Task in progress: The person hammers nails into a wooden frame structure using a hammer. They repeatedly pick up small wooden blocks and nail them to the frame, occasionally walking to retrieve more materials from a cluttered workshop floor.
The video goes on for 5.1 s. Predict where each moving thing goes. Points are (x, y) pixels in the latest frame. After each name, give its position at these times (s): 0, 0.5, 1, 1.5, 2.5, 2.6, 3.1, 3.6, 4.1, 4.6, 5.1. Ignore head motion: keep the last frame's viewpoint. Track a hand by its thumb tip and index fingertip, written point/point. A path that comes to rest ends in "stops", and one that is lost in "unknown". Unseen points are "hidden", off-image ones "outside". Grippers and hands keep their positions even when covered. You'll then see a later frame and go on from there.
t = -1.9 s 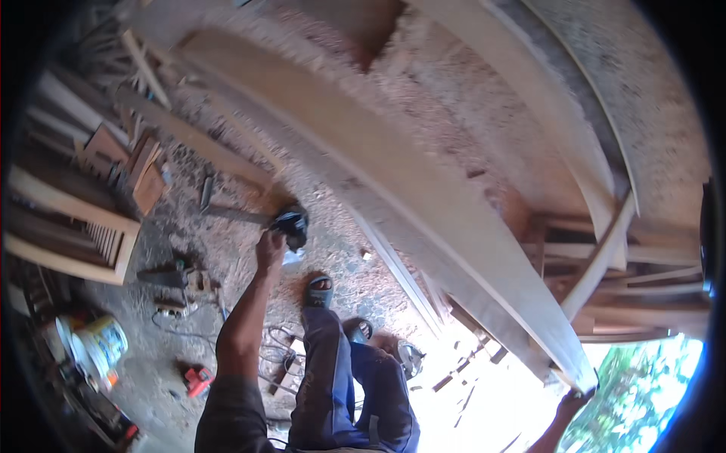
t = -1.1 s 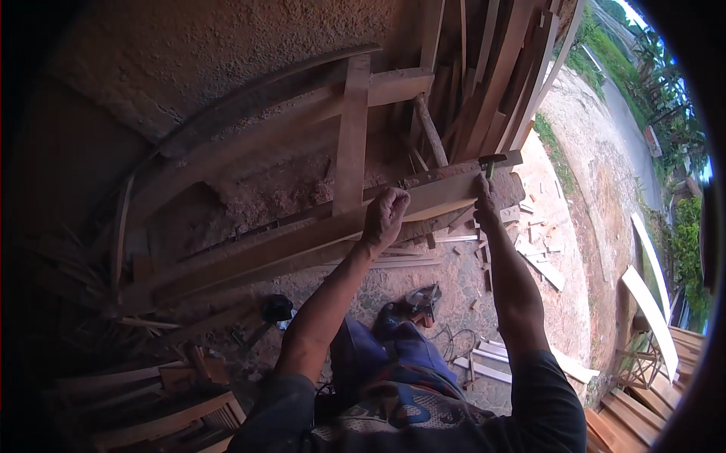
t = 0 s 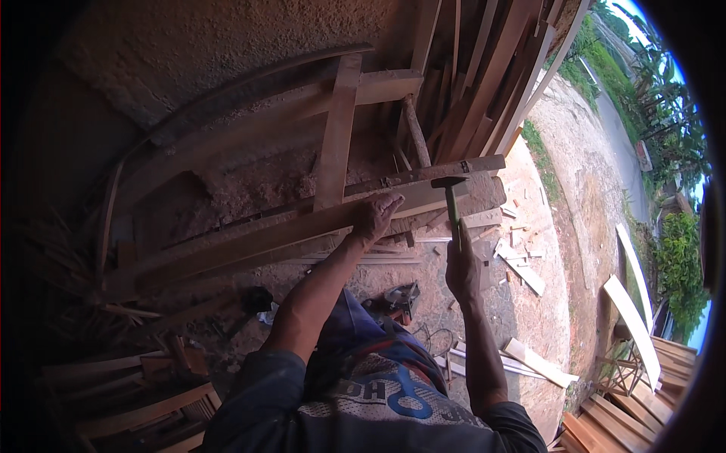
hammer with green handle: (451, 207) (426, 217) (426, 216) (423, 214) (427, 217) (428, 215) (456, 223) (528, 322) (468, 187) (470, 183) (412, 178)
long wooden plank: (318, 224) (314, 224) (314, 225) (315, 224) (310, 226) (313, 226) (309, 226) (311, 226) (310, 226) (331, 218) (321, 220)
left hand: (400, 202)/(399, 198) (401, 202)/(399, 196) (400, 204)/(401, 199) (402, 204)/(401, 199) (397, 212)/(401, 203) (399, 214)/(403, 201) (393, 214)/(392, 182) (398, 213)/(396, 184) (380, 222)/(382, 195) stops
right hand: (452, 246)/(464, 221) (436, 257)/(435, 230) (437, 259)/(434, 228) (437, 253)/(435, 223) (440, 261)/(440, 231) (440, 258)/(441, 226) (446, 261)/(457, 235) (458, 268)/(465, 247) (456, 212)/(470, 190) (457, 193)/(462, 191) (439, 174)/(432, 166)

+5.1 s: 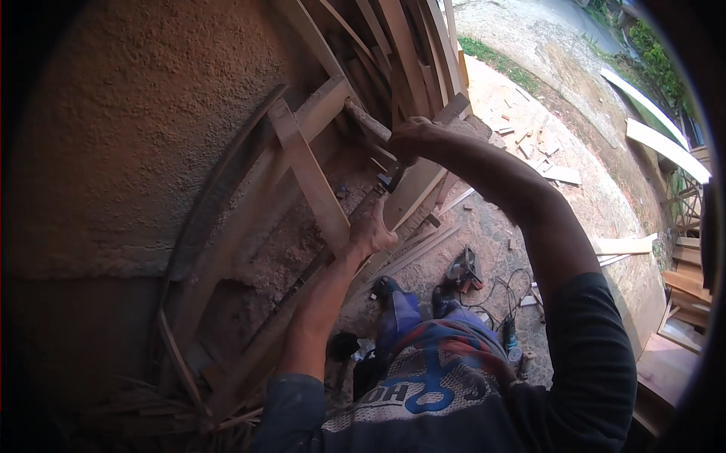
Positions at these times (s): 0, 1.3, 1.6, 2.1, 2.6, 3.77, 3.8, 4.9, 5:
hammer with green handle: (396, 177) (479, 167) (460, 185) (449, 186) (464, 180) (421, 153) (421, 159) (468, 176) (447, 183)
long wooden plank: (346, 260) (349, 245) (343, 238) (333, 251) (334, 250) (335, 249) (334, 250) (322, 265) (319, 272)
left hand: (391, 231)/(383, 200) (404, 215)/(392, 189) (411, 202)/(400, 178) (410, 203)/(397, 173) stops
right hand: (416, 158)/(406, 154) (484, 197)/(487, 184) (479, 224)/(476, 193) (472, 221)/(461, 194) (473, 220)/(476, 212) (437, 134)/(428, 133) (436, 137)/(429, 137) (483, 217)/(473, 187) (480, 218)/(462, 191)

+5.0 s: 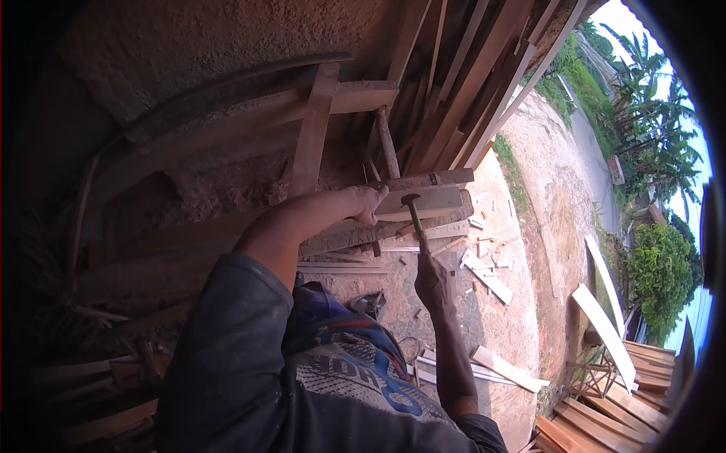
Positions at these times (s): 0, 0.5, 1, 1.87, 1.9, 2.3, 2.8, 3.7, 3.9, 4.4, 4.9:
hammer with green handle: (416, 221) (423, 229) (480, 186) (423, 231) (428, 222) (435, 211) (418, 231) (474, 216) (464, 233) (457, 224) (448, 206)
long wooden plank: (255, 223) (251, 224) (247, 225) (266, 222) (267, 218) (264, 220) (272, 217) (283, 213) (281, 209) (281, 208) (283, 215)
left hand: (373, 220)/(382, 187) (371, 235)/(382, 200) (367, 222)/(374, 189) (374, 219)/(382, 187) (375, 218)/(383, 186) (371, 223)/(377, 189) (377, 217)/(383, 185) (393, 209)/(377, 195) (380, 198)/(365, 200) (387, 194)/(398, 192) (383, 197)/(394, 192)
right hand: (424, 265)/(425, 235) (424, 268)/(428, 241) (454, 247)/(471, 224) (433, 259)/(439, 235) (430, 260)/(435, 234) (436, 257)/(442, 231) (423, 270)/(428, 242) (458, 259)/(475, 237) (449, 273)/(465, 253) (446, 269)/(460, 244) (444, 255)/(455, 227)

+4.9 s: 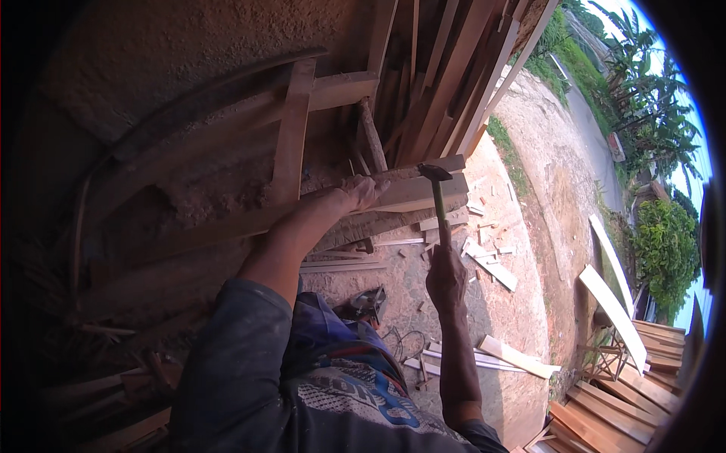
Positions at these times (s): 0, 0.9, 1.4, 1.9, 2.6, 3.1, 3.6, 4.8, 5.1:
hammer with green handle: (438, 199) (456, 175) (466, 187) (466, 203) (467, 239) (462, 203) (494, 212) (365, 165) (350, 171)
long wooden plank: (272, 217) (286, 215) (290, 215) (291, 216) (298, 196) (310, 206) (305, 213) (260, 227) (203, 251)
left hand: (373, 193)/(386, 186) (378, 192)/(379, 186) (390, 189)/(376, 191) (392, 190)/(377, 191) (324, 169)/(307, 181) (332, 186)/(309, 195) (335, 191)/(310, 201) (335, 206)/(343, 199) (275, 237)/(264, 227)
right hand: (437, 253)/(446, 222) (452, 236)/(466, 206) (454, 247)/(472, 216) (457, 252)/(475, 223) (440, 269)/(459, 252) (434, 246)/(456, 222) (446, 244)/(480, 225) (370, 195)/(376, 193) (368, 198)/(372, 198)

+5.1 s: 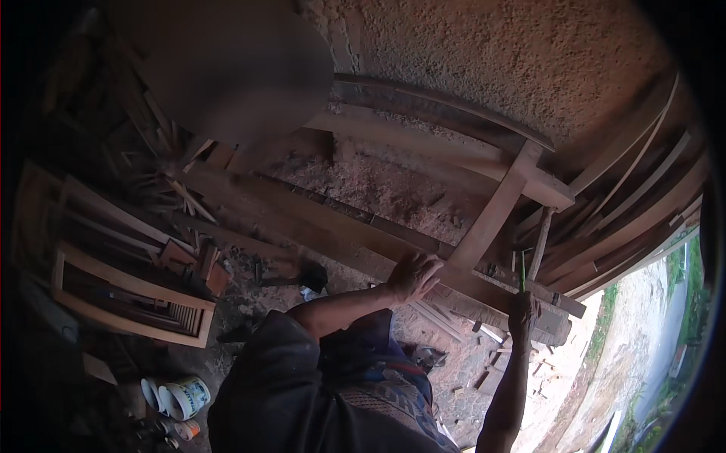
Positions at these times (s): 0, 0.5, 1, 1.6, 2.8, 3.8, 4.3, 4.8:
hammer with green handle: (523, 272) (502, 292) (435, 358) (482, 340) (499, 336) (515, 325) stops
long wooden plank: (369, 240) (342, 237) (304, 276) (316, 204) (431, 273) (477, 363) (456, 413) (456, 413)
left hand: (438, 278)/(437, 264) (359, 247)/(391, 254) (279, 227)/(312, 228) (301, 168)/(317, 177) (350, 255)/(359, 229) (435, 301)/(467, 287) (412, 363)/(423, 361) (421, 358)/(418, 353)
right hand: (516, 299)/(519, 300) (509, 318)/(514, 314) (437, 368)/(444, 361) (465, 341)/(470, 334) (476, 332)/(476, 336) (317, 433)/(316, 432) (278, 324)/(280, 324) (291, 373)/(294, 371)

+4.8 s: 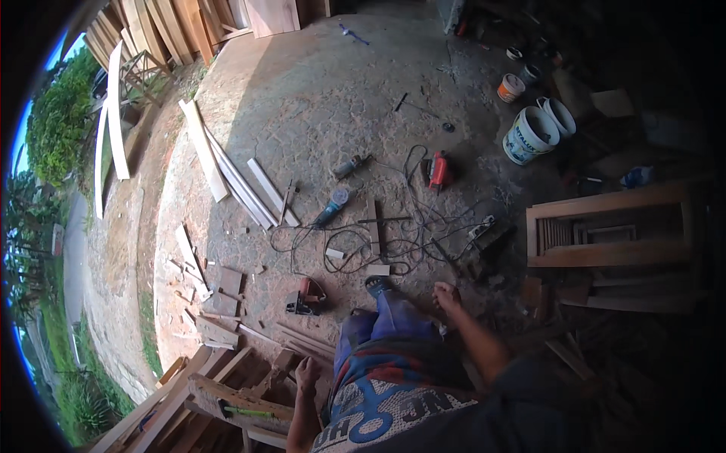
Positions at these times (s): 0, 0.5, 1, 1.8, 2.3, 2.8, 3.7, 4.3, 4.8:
left hand: (312, 358)/(316, 357) (288, 297)/(290, 299) (306, 300)/(310, 306) (347, 234)/(346, 241) (400, 49)/(399, 55) (408, 73)/(405, 75) outside outside outside
right hand: (436, 287)/(433, 285) (423, 328)/(422, 327) (434, 333)/(431, 333) (481, 206)/(479, 204) (487, 172)/(485, 174) (509, 113)/(507, 114) (525, 54)/(525, 55) (541, 36)/(545, 32) (537, 23)/(538, 26)

